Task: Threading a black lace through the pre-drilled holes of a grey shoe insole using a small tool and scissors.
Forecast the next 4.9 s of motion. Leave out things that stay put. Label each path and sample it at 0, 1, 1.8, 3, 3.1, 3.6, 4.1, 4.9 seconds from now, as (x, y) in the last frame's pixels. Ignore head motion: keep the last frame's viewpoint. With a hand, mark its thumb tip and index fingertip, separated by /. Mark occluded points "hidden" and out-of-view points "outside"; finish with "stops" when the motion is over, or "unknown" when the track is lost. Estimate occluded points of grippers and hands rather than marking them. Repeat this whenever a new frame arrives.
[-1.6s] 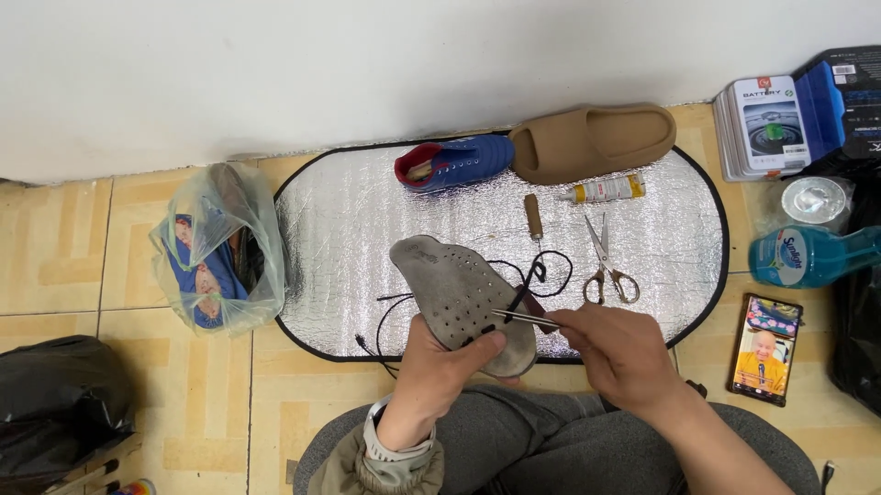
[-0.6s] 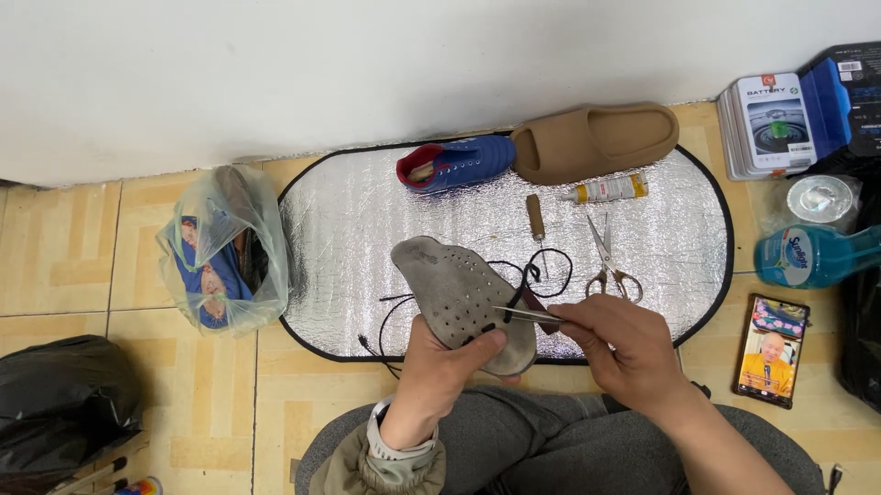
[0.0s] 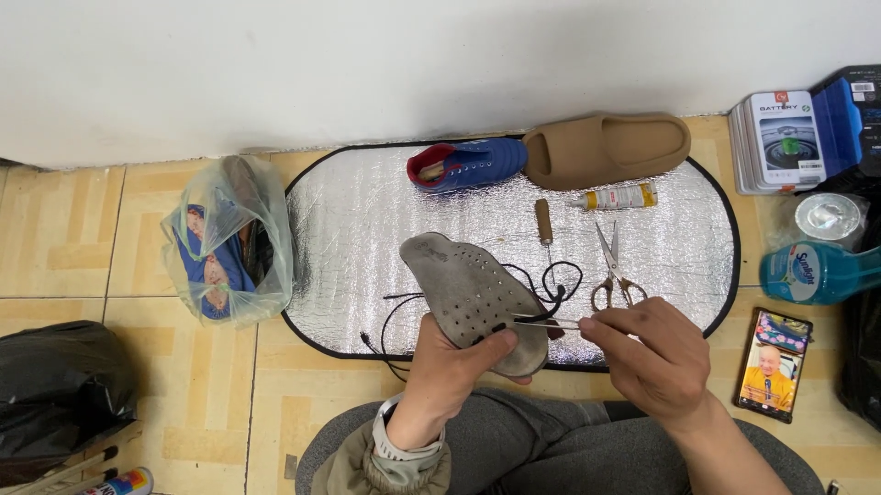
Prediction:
right hand: (596, 334)/(585, 326) (582, 331)/(579, 329) (578, 342)/(566, 328) (582, 343)/(567, 324) (572, 345)/(571, 323) (580, 345)/(560, 340) (581, 329)/(572, 321) (577, 340)/(568, 323)

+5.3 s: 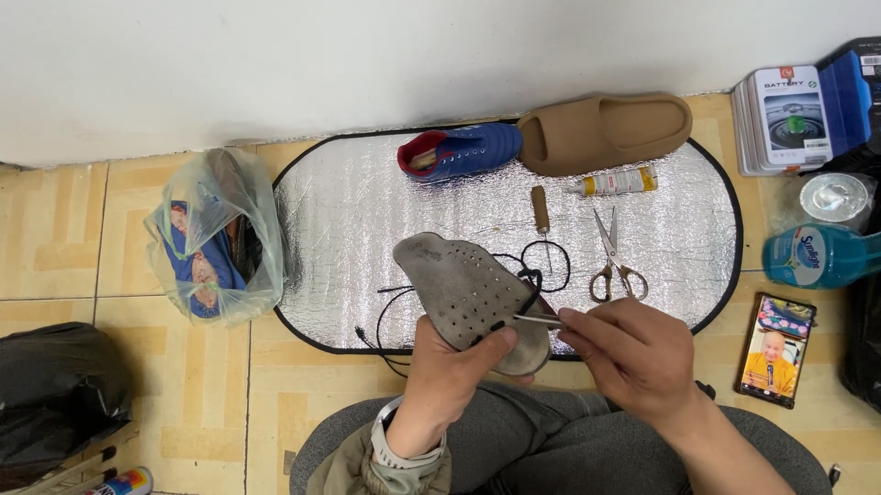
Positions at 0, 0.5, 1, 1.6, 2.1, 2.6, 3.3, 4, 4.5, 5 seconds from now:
grey perforated insole: (471, 296) (465, 282) (473, 293) (474, 286) (462, 287) (463, 286) (466, 283) (455, 283) stops
metal tweezers: (546, 320) (540, 301) (561, 306) (556, 298) (542, 302) (536, 306) (548, 298) (537, 297) stops
black lace: (534, 279) (560, 253) (608, 267) (554, 265) (523, 271) (523, 273) (531, 269) (525, 274) stops
left hand: (508, 336)/(508, 309) (497, 321)/(484, 280) (496, 329)/(479, 274) (506, 327)/(504, 295) (495, 322)/(498, 296) (498, 321)/(504, 292) (499, 322)/(505, 288) (494, 312)/(494, 281) (501, 314)/(504, 291) (498, 314)/(498, 291)
right hand: (568, 332)/(565, 317) (574, 320)/(558, 308) (590, 324)/(583, 320) (575, 316)/(571, 295) (577, 314)/(565, 306) (579, 318)/(554, 308) (570, 318)/(557, 296) (580, 311)/(561, 300) (576, 308)/(554, 303) (573, 309)/(550, 304)

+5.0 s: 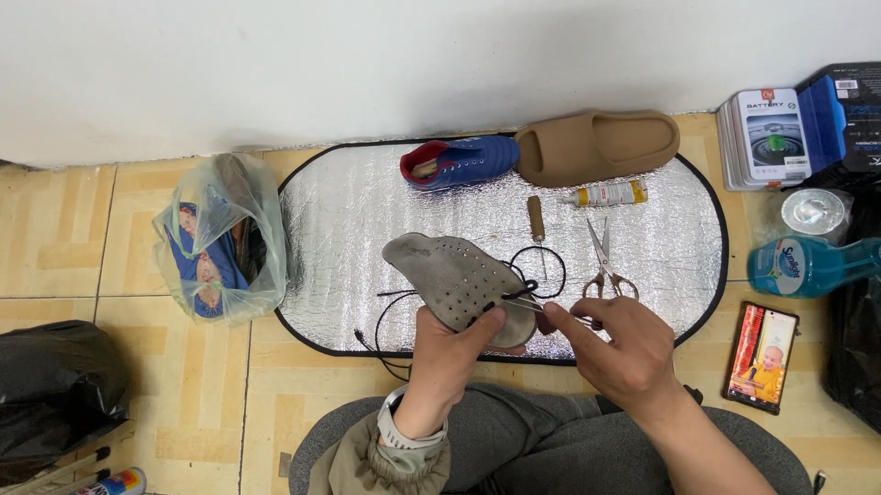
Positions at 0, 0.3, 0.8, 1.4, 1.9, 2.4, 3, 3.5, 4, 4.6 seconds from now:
right hand: (570, 314)/(550, 308) (557, 316)/(546, 305) (567, 324)/(543, 322) (575, 322)/(556, 309) (560, 318)/(548, 299) (555, 328)/(549, 302) (565, 325)/(543, 321) (561, 334)/(549, 306) (558, 319)/(547, 311) (566, 323)/(546, 304)

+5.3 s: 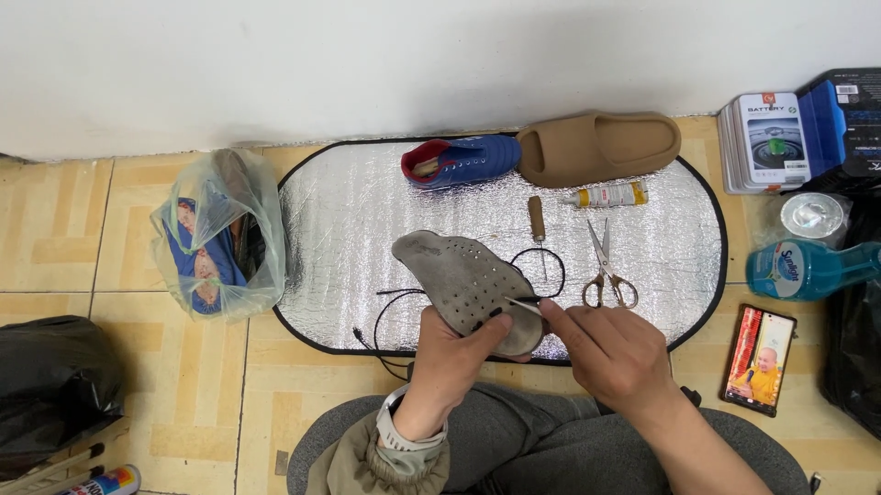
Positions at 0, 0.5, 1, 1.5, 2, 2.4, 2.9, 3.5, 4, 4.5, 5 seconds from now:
right hand: (567, 320)/(549, 301) (566, 324)/(550, 302) (568, 320)/(547, 309) (561, 329)/(535, 320) (567, 320)/(544, 306) (552, 330)/(549, 303) (561, 328)/(540, 312) (562, 331)/(544, 312) stops

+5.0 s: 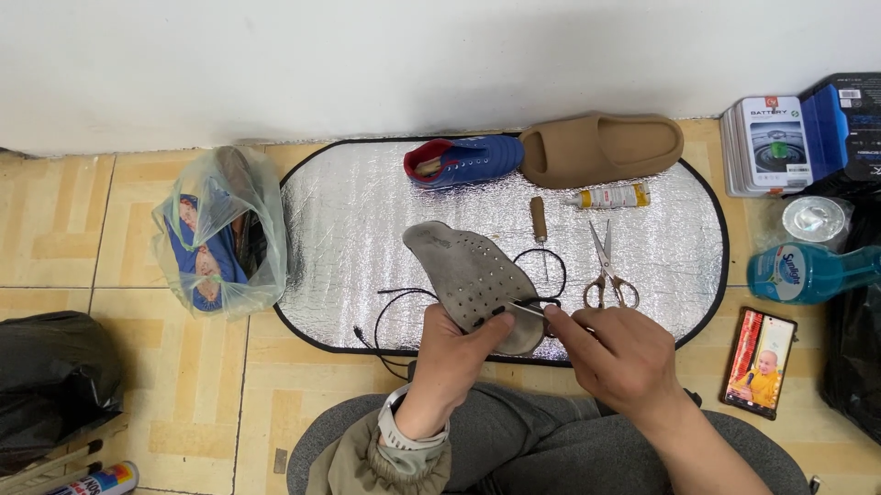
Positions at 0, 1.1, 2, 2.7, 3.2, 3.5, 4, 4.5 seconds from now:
grey perforated insole: (474, 282) (489, 309) (487, 292) (476, 292) stops
black lace: (544, 298) (545, 326) (558, 292) (548, 291) (545, 285) (550, 293) (540, 282) (539, 281)
left hand: (506, 321)/(511, 316) (480, 299)/(494, 309) (505, 318)/(513, 305) (502, 319)/(507, 322) stops
right hand: (566, 323)/(552, 312) (560, 334)/(539, 324) (577, 322)/(568, 312) (559, 332)/(543, 314) (553, 335)/(545, 310) (555, 337)/(539, 323) (551, 335)/(542, 315) (549, 341)/(543, 314)

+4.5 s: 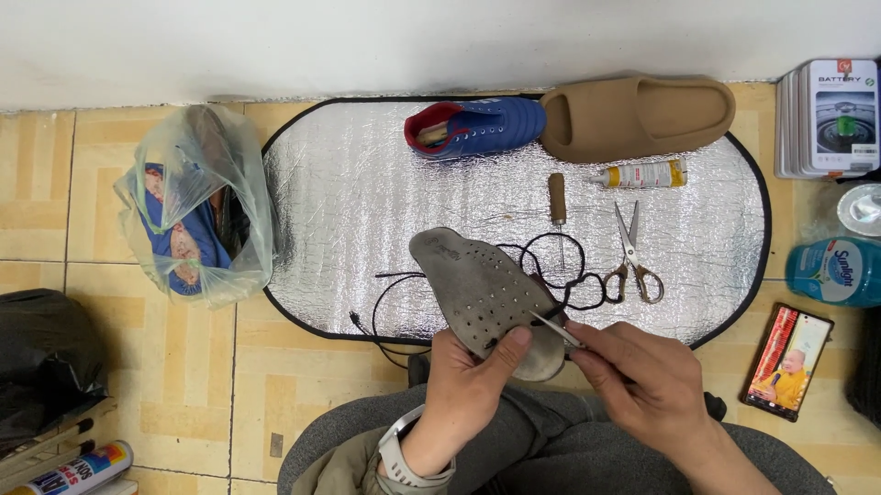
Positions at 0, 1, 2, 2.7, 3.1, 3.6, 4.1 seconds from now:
metal tweezers: (557, 329) (558, 332) (551, 326) (543, 324) (540, 323) (555, 327) (547, 324)

